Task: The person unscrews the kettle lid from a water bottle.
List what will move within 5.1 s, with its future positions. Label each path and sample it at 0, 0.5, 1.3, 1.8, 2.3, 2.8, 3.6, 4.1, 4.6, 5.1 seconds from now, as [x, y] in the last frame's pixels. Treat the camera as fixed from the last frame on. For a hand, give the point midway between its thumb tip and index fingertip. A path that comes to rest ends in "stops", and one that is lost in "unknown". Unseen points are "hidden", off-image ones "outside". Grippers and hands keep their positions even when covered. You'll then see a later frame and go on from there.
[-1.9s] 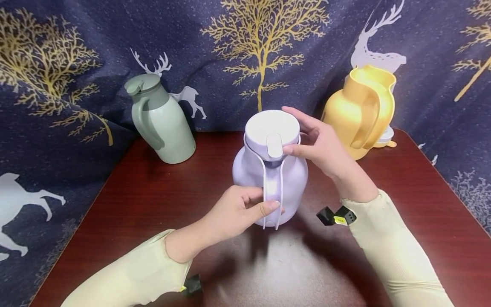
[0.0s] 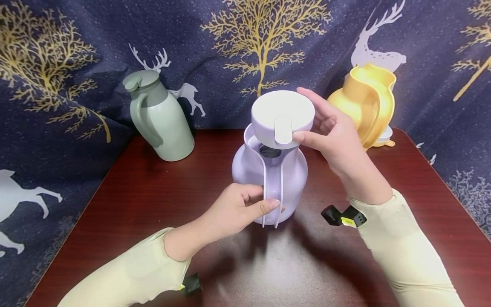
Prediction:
purple and white jug lid: [282, 118] [298, 115] [328, 125] [336, 135] [341, 149] [345, 160] [343, 175] [343, 181] [344, 189] [345, 199]
right hand: [292, 110] [308, 107] [342, 114] [350, 130] [355, 143] [358, 156] [352, 170] [348, 175] [343, 185] [341, 194]

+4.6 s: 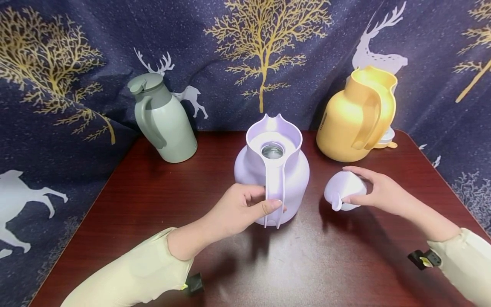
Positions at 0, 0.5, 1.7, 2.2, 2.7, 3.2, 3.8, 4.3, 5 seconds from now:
purple thermos jug: [272, 174] [272, 174] [272, 173] [272, 174] [273, 174] [273, 174] [271, 162] [269, 151] [264, 137]
purple and white jug lid: [345, 190] [347, 200] [333, 200] [334, 201] [335, 201] [334, 199] [327, 191] [325, 189] [319, 178]
left hand: [279, 206] [279, 206] [280, 206] [281, 206] [281, 208] [280, 208] [281, 189] [285, 171] [280, 148]
right hand: [344, 186] [343, 195] [328, 200] [330, 201] [336, 201] [337, 199] [332, 192] [330, 189] [324, 177]

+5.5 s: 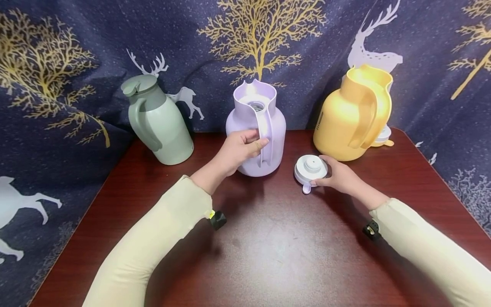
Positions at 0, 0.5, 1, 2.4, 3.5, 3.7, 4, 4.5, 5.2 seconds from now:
purple thermos jug: [256, 130] [254, 126] [253, 123] [252, 117] stops
purple and white jug lid: [311, 170] [305, 161] [301, 152] [293, 139] [292, 133] stops
left hand: [268, 138] [267, 130] [264, 125] [252, 119] [255, 114] [255, 114] [255, 115] [238, 145] [153, 134]
right hand: [316, 170] [310, 161] [305, 151] [297, 139] [297, 135] [297, 135] [298, 137] [294, 147] [248, 154]

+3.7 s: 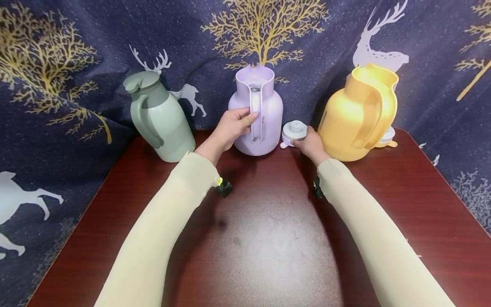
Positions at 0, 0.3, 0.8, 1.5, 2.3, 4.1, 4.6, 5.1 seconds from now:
green thermos jug: [163, 123] [163, 123] [163, 123] [163, 123] [163, 123] [162, 122] [163, 124] [169, 131]
green jug lid: [141, 81] [141, 81] [141, 81] [141, 81] [141, 81] [141, 81] [141, 82] [150, 90]
left hand: [258, 112] [258, 114] [241, 144] [156, 132] [88, 75] unknown
right hand: [300, 134] [300, 136] [296, 147] [251, 153] [194, 55] [169, 116] [169, 118] [180, 126]

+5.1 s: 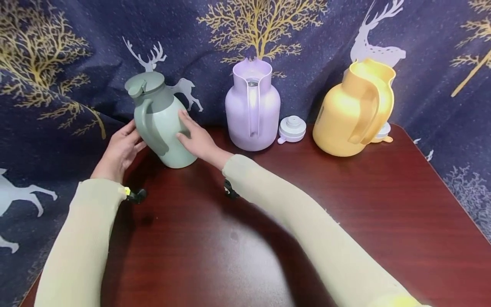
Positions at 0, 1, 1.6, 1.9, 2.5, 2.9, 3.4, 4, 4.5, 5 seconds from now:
green thermos jug: [165, 126] [171, 134] [186, 143] [194, 147] [207, 154] [222, 158] [240, 163] [255, 166] stops
green jug lid: [144, 84] [149, 91] [168, 99] [177, 103] [196, 110] [213, 116] [236, 120] [256, 124] stops
right hand: [176, 121] [182, 124] [198, 134] [209, 140] [225, 148] [240, 155] [261, 163] [277, 168] [280, 170] [282, 174]

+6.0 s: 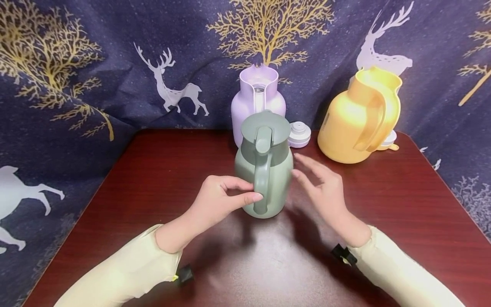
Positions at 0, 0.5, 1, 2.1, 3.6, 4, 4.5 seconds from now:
right hand: [292, 163] [258, 128] [256, 132] [261, 132] [278, 133] [279, 128] [277, 129]

